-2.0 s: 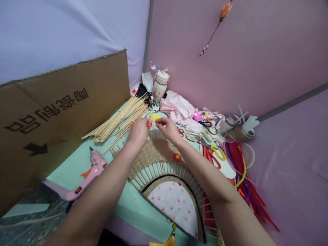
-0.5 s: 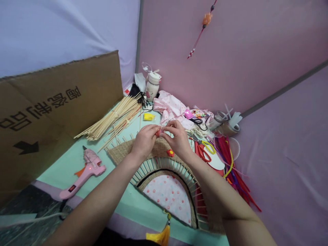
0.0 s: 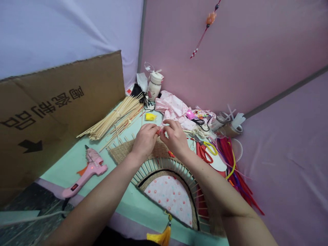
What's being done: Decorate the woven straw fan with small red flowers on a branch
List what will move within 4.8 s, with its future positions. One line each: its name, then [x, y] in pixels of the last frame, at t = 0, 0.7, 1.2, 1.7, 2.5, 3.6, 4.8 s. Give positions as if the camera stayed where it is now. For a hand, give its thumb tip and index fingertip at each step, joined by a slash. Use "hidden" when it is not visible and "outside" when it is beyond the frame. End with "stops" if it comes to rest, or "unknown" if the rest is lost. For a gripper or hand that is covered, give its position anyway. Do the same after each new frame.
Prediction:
red clay in plastic wrap: [158, 133] [137, 121] stops
small red clay piece: hidden hidden hidden hidden hidden [159, 136] [155, 130]
left hand: [158, 132]/[162, 129] [165, 125]/[164, 127] [157, 124]/[158, 132] [148, 126]/[147, 127] [148, 128]/[147, 127] [159, 135]/[157, 135] [157, 133]/[156, 132]
right hand: [161, 130]/[161, 133] [168, 127]/[166, 126] [173, 128]/[169, 127] [162, 125]/[158, 124] [156, 126]/[153, 126] [160, 138]/[159, 138] [163, 129]/[165, 127]

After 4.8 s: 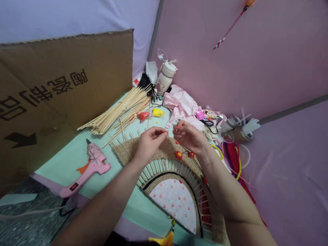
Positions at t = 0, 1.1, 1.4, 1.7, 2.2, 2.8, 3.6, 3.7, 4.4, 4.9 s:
small red clay piece: [167, 130] [166, 128] hidden hidden hidden hidden [176, 160] [177, 160] hidden hidden
left hand: [169, 133]/[167, 132] [162, 128]/[165, 129] [172, 143]/[176, 140] [174, 146]/[177, 133] [150, 135]/[175, 134] [150, 135]/[176, 136] [162, 137]/[184, 139] [163, 138]/[184, 139] [162, 137]/[186, 141] [162, 135]/[183, 135]
right hand: [177, 130]/[179, 128] [178, 129]/[172, 128] [184, 142]/[179, 138] [181, 155]/[179, 137] [158, 215]/[162, 155] [158, 218]/[158, 159] [186, 195]/[188, 148] [179, 196]/[183, 150] [169, 211]/[172, 153] [177, 181]/[177, 153]

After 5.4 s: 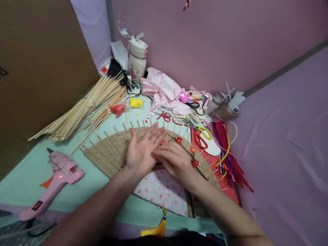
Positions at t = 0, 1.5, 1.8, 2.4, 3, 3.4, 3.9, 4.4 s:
red clay in plastic wrap: [118, 109] [118, 109] [118, 109] [118, 109] [118, 109] [118, 109] [118, 109] [126, 111]
left hand: [132, 126]/[156, 122] [132, 125]/[145, 126] [132, 125]/[145, 126] [132, 126]/[146, 126] [133, 126]/[145, 127] [133, 126]/[145, 126] [148, 132]/[154, 134] [127, 113]/[121, 103]
right hand: [161, 154]/[154, 151] [170, 138]/[164, 131] [169, 141]/[164, 133] [171, 142]/[166, 133] [170, 142]/[165, 133] [169, 142]/[163, 133] [165, 128]/[162, 125] [136, 108]/[135, 108]

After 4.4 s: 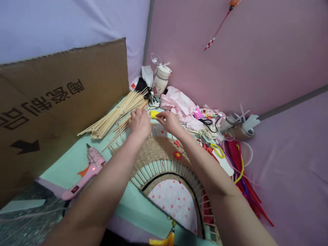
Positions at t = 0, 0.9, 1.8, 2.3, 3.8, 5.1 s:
red clay in plastic wrap: [151, 121] [168, 129] [168, 132] [153, 124] [143, 123] [143, 123]
left hand: [149, 122]/[145, 113] [165, 130]/[171, 124] [167, 133]/[171, 129] [152, 127]/[154, 125] [152, 127]/[150, 121] [165, 130]/[166, 135]
right hand: [157, 119]/[156, 118] [177, 129]/[179, 126] [172, 132]/[170, 133] [178, 126]/[175, 128] [168, 130]/[165, 130] [176, 136]/[177, 136]

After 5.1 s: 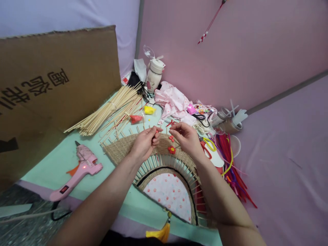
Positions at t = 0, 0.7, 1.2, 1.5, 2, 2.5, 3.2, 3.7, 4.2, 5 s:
small red clay piece: [160, 130] [165, 132] [168, 133] [165, 133] [161, 132] hidden hidden hidden hidden hidden
left hand: [159, 125]/[161, 130] [167, 133]/[165, 133] [166, 135]/[167, 131] [164, 129]/[163, 134] [155, 123]/[167, 125] [140, 121]/[167, 121] [145, 125]/[169, 124] [141, 123]/[167, 124] [150, 127]/[174, 129] [151, 125]/[172, 126]
right hand: [170, 131]/[171, 131] [179, 132]/[178, 133] [179, 135]/[178, 136] [177, 136]/[176, 137] [166, 138]/[166, 125] [154, 171]/[156, 132] [159, 168]/[160, 130] [150, 180]/[152, 139] [157, 186]/[155, 137] [172, 163]/[163, 153]

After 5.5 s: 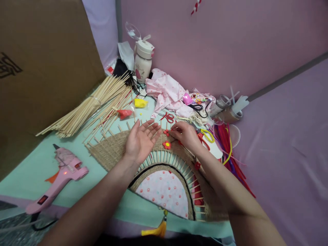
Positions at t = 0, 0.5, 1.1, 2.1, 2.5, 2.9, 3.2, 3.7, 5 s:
left hand: [140, 119]/[151, 120] [142, 121]/[152, 122] [144, 122]/[151, 123] [145, 124]/[152, 124] [145, 124]/[152, 124] [145, 124]/[151, 124] [145, 124]/[151, 124] [147, 126]/[152, 126] [149, 128]/[154, 128]
right hand: [173, 131]/[172, 131] [172, 132]/[170, 133] [173, 133]/[170, 134] [171, 132]/[169, 135] [174, 137]/[168, 133] [177, 139]/[169, 132] [177, 140]/[170, 133] [173, 144]/[166, 138] [167, 134]/[170, 137]

